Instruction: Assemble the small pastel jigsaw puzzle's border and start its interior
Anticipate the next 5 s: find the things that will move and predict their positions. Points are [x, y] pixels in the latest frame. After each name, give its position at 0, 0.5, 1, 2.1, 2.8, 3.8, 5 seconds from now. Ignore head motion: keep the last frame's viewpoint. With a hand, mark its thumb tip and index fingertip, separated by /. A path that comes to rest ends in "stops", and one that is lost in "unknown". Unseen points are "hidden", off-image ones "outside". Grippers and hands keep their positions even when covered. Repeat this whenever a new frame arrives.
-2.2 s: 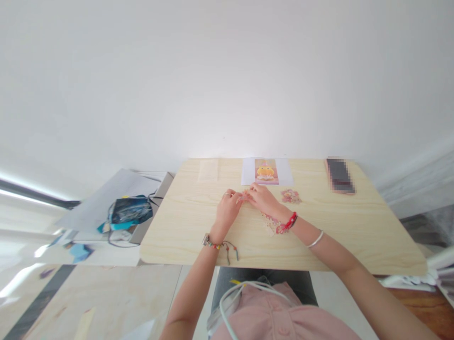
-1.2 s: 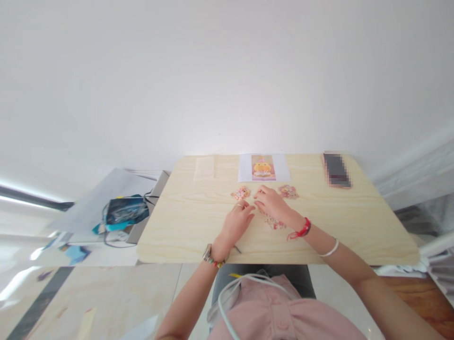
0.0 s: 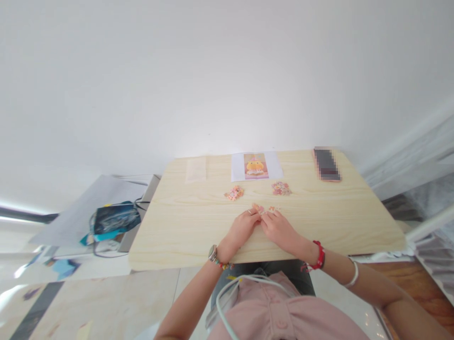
small pastel puzzle piece: hidden [264, 217] [270, 209] [290, 191] hidden hidden hidden
left hand: [260, 221]/[265, 222] [257, 222]/[261, 217] [265, 214]/[268, 205] [286, 192]/[285, 190] [252, 220]/[252, 222] [250, 215]/[250, 209] [238, 204]/[239, 198]
right hand: [264, 223]/[260, 222] [270, 223]/[268, 226] [274, 208]/[272, 211] [294, 192]/[292, 194] [260, 218]/[262, 220] [258, 214]/[256, 212] [252, 200]/[252, 201]

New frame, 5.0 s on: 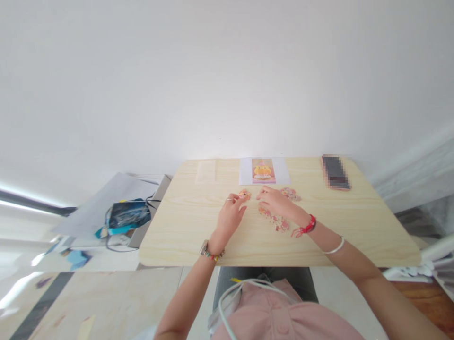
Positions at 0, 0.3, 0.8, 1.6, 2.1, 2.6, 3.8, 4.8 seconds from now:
small pastel puzzle piece: hidden hidden [268, 209] [285, 198] [296, 196] hidden hidden hidden
left hand: [244, 207]/[246, 201] [258, 213]/[264, 208] [265, 211]/[265, 211] [283, 202]/[283, 197] [287, 195]/[288, 190] [267, 220]/[269, 215] [266, 210]/[268, 207] [270, 224]/[271, 216]
right hand: [259, 203]/[258, 204] [266, 212]/[270, 214] [269, 211]/[271, 211] [289, 201]/[286, 202] [301, 195]/[300, 200] [281, 220]/[281, 220] [281, 215]/[277, 209] [285, 224]/[283, 225]

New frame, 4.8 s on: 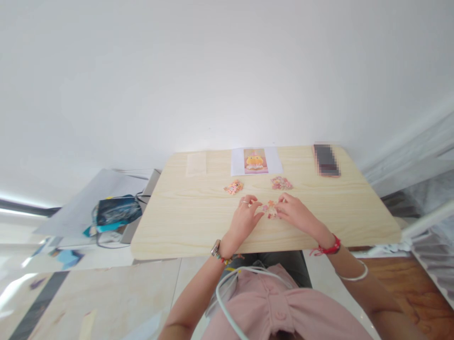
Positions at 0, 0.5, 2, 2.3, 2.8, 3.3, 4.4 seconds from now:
small lilac puzzle piece: [265, 208] [268, 199] [289, 183] hidden hidden hidden hidden
small pink puzzle piece: hidden [278, 214] [278, 214] [278, 214] [277, 213] [280, 204] hidden
left hand: [262, 213]/[263, 206] [260, 206]/[261, 197] [275, 185]/[276, 181] [257, 203]/[260, 197] [275, 215]/[273, 216] [278, 205]/[276, 204] [268, 219]/[270, 215]
right hand: [277, 212]/[275, 213] [271, 199]/[270, 201] [289, 184]/[287, 183] [289, 200]/[284, 198] [279, 215]/[279, 216] [284, 207]/[280, 206] [279, 217]/[278, 215]

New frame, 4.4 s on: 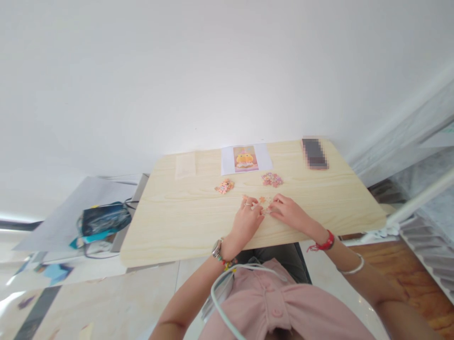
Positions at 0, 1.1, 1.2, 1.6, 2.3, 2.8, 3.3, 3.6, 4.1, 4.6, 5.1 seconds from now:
small pastel puzzle piece: [266, 211] [220, 192] [221, 192] hidden hidden hidden hidden hidden hidden hidden hidden
small pastel puzzle piece: hidden hidden hidden hidden [247, 217] [246, 216] [230, 205] [217, 192] hidden hidden hidden
left hand: [260, 216]/[262, 212] [218, 195]/[219, 192] [217, 196]/[219, 191] [231, 211]/[233, 205] [240, 210]/[242, 213] [244, 222]/[243, 220] [227, 209]/[228, 207] [216, 195]/[216, 194] [216, 199]/[214, 193] [258, 216]/[261, 212] [260, 212]/[260, 210]
right hand: [271, 213]/[270, 212] [223, 191]/[225, 193] [229, 192]/[227, 192] [253, 217]/[252, 215] [248, 210]/[249, 213] [246, 218]/[250, 219] [232, 208]/[232, 204] [218, 192]/[221, 192] [251, 201]/[250, 201] [265, 213]/[266, 213] [265, 211]/[265, 213]

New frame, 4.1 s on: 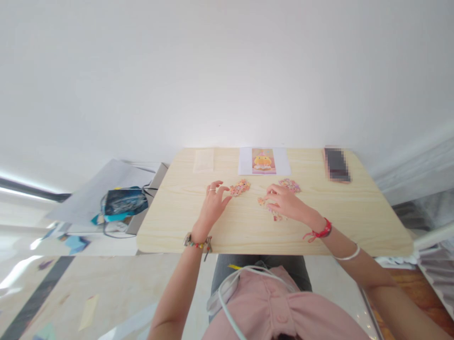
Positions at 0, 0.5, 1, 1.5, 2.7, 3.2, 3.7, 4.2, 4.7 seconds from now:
small pastel puzzle piece: hidden [276, 217] [277, 212] [286, 186] hidden hidden hidden hidden hidden
small orange puzzle piece: [261, 201] [261, 201] [261, 201] [261, 201] [278, 201] [247, 193] [240, 187] hidden hidden
left hand: [230, 197]/[230, 191] [272, 221]/[275, 217] [275, 217]/[274, 215] [284, 188]/[283, 186] [274, 204]/[276, 202] [243, 197]/[245, 193] [230, 197]/[231, 191] [257, 205]/[260, 203] [258, 204]/[259, 203]
right hand: [267, 204]/[266, 204] [279, 219]/[280, 219] [280, 216]/[279, 219] [289, 188]/[288, 190] [281, 204]/[281, 203] [248, 195]/[249, 192] [242, 187]/[244, 189] [269, 203]/[269, 201] [263, 204]/[265, 206]

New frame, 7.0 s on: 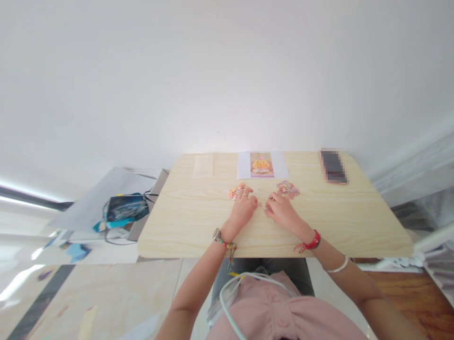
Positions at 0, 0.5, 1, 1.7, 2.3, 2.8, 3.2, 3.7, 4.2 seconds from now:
small pastel puzzle piece: hidden [260, 203] [293, 191] hidden hidden hidden hidden hidden hidden
small yellow-orange puzzle piece: hidden hidden hidden hidden [279, 207] [278, 201] [275, 203] [259, 198] [240, 189]
left hand: [254, 203]/[256, 204] [256, 204]/[257, 203] [289, 192]/[292, 190] [271, 209]/[273, 206] [277, 208]/[277, 209] [276, 203]/[276, 205] [272, 204]/[273, 207] [255, 202]/[256, 197] [232, 194]/[232, 188]
right hand: [267, 209]/[267, 210] [262, 205]/[262, 205] [293, 195]/[294, 194] [287, 209]/[283, 206] [282, 207]/[282, 210] [283, 204]/[279, 202] [279, 205]/[276, 206] [263, 198]/[262, 200] [239, 190]/[242, 192]

